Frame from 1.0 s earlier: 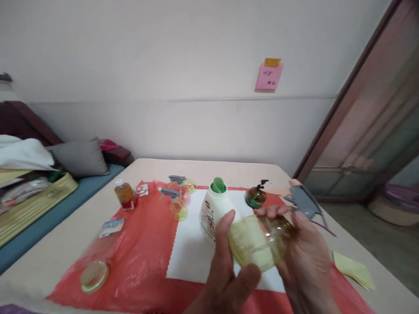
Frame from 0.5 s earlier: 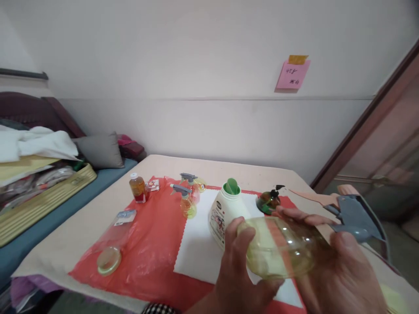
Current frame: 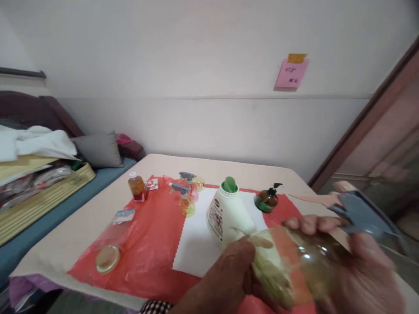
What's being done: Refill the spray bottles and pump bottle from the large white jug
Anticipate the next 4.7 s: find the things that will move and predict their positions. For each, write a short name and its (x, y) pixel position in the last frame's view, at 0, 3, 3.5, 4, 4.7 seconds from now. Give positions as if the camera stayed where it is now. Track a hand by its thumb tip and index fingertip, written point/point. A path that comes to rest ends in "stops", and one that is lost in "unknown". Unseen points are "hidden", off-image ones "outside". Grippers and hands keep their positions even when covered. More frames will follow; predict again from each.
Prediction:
yellow spray bottle with gray trigger: (308, 261) (181, 221) stops
green pump bottle: (266, 201) hidden (271, 197) (276, 244) (268, 241)
black pump head with tube: (274, 189) hidden (293, 185) (321, 210) (323, 213)
left hand: (252, 237)/(280, 244) (226, 222)/(220, 237) (219, 209)/(218, 221) (248, 227)/(280, 243) (276, 265)/(240, 218)

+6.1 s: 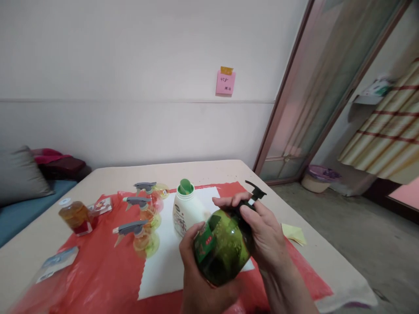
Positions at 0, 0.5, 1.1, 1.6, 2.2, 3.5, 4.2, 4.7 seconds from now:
green pump bottle: (223, 247) (228, 261) (226, 253) (196, 234) (175, 218) (202, 186) (188, 173) (190, 173)
black pump head with tube: (252, 200) (254, 206) (255, 203) (301, 193) (211, 209) hidden hidden hidden
left hand: (235, 271)/(199, 224) (202, 232)/(240, 243) (204, 237)/(231, 250) (180, 225)/(207, 234) (170, 234)/(167, 204) (153, 212)/(164, 214) (148, 213)/(159, 215) (151, 213)/(162, 215)
right hand: (240, 204)/(237, 205) (246, 211)/(240, 211) (251, 209)/(242, 207) (309, 181)/(290, 183) (224, 197)/(223, 197) (199, 197)/(206, 165) (180, 174)/(188, 154) (181, 175)/(192, 153)

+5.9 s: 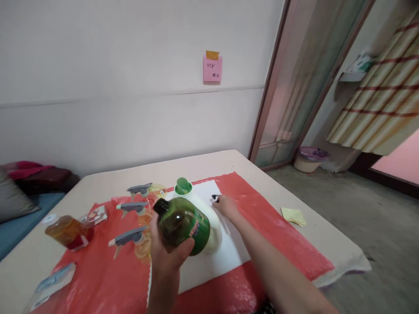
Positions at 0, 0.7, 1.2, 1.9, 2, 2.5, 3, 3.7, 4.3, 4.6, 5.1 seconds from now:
green pump bottle: (183, 227) (224, 242) (221, 245) (216, 245) (215, 243) (216, 243) (216, 243) (218, 246) (216, 248) (211, 254) (158, 284)
black pump head with tube: (215, 199) (276, 180) (245, 197) (227, 209) (225, 209) (225, 209) (225, 211) (227, 213) (224, 216) (223, 224) (177, 250)
left hand: (192, 233)/(165, 204) (227, 262)/(210, 215) (224, 265)/(206, 216) (221, 264)/(201, 215) (221, 264)/(200, 214) (223, 263)/(201, 214) (228, 271)/(205, 216) (238, 280)/(206, 216) (237, 283)/(204, 217) (233, 286)/(201, 219) unknown
right hand: (213, 194)/(216, 196) (277, 180)/(276, 178) (241, 211)/(234, 193) (223, 226)/(218, 204) (224, 225)/(214, 204) (225, 225)/(213, 206) (229, 230)/(212, 203) (226, 231)/(214, 213) (219, 226)/(215, 211) (214, 238)/(210, 222) (158, 263)/(167, 248)

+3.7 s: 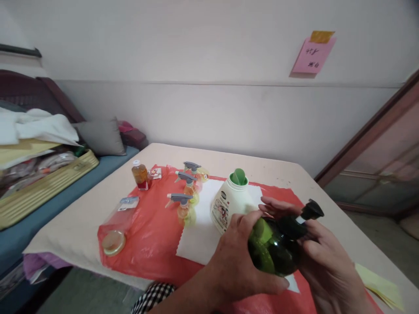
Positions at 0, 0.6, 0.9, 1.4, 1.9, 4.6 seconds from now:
green pump bottle: (273, 246) (270, 246) (264, 248) (199, 242) (189, 238) hidden
black pump head with tube: (301, 221) (293, 223) (286, 228) (209, 226) (186, 228) hidden
right hand: (297, 237)/(278, 214) (287, 228)/(279, 212) (276, 235)/(270, 220) (203, 227)/(210, 220) (185, 243)/(199, 217) (271, 212)/(275, 209)

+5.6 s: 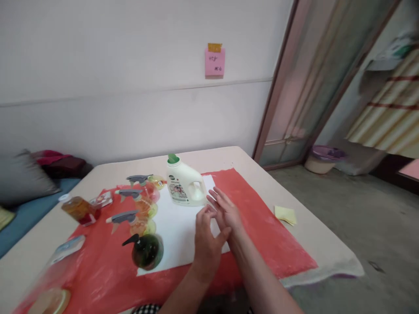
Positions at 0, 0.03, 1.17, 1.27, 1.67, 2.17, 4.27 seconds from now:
green pump bottle: (147, 251) (147, 251) (147, 251) (147, 251) (147, 251) (147, 251) (174, 212)
black pump head with tube: (135, 241) (135, 241) (135, 241) (135, 241) (135, 241) (135, 241) (175, 195)
left hand: (224, 224)/(217, 216) (226, 226)/(217, 216) (200, 221)/(201, 232) (202, 221)/(199, 238) (207, 229)/(203, 247) (167, 207)/(179, 233) (164, 216)/(167, 227)
right hand: (216, 193)/(215, 189) (216, 194)/(215, 190) (202, 202)/(207, 211) (204, 202)/(210, 219) (200, 214)/(213, 231) (210, 200)/(209, 223) (170, 215)/(179, 199)

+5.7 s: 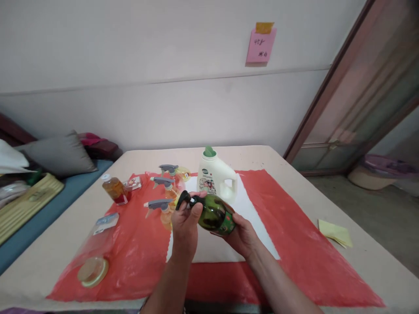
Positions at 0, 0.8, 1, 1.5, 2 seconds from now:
green pump bottle: (216, 215) (219, 229) (218, 231) (219, 233) (219, 212)
black pump head with tube: (190, 201) (199, 201) (202, 201) (198, 200) (164, 193)
left hand: (200, 202)/(200, 194) (213, 201)/(212, 200) (213, 204)/(211, 193) (204, 199)/(196, 190) (169, 190)/(162, 185)
right hand: (230, 214)/(216, 198) (223, 238)/(216, 201) (226, 241)/(215, 203) (223, 248)/(212, 207) (215, 221)/(221, 197)

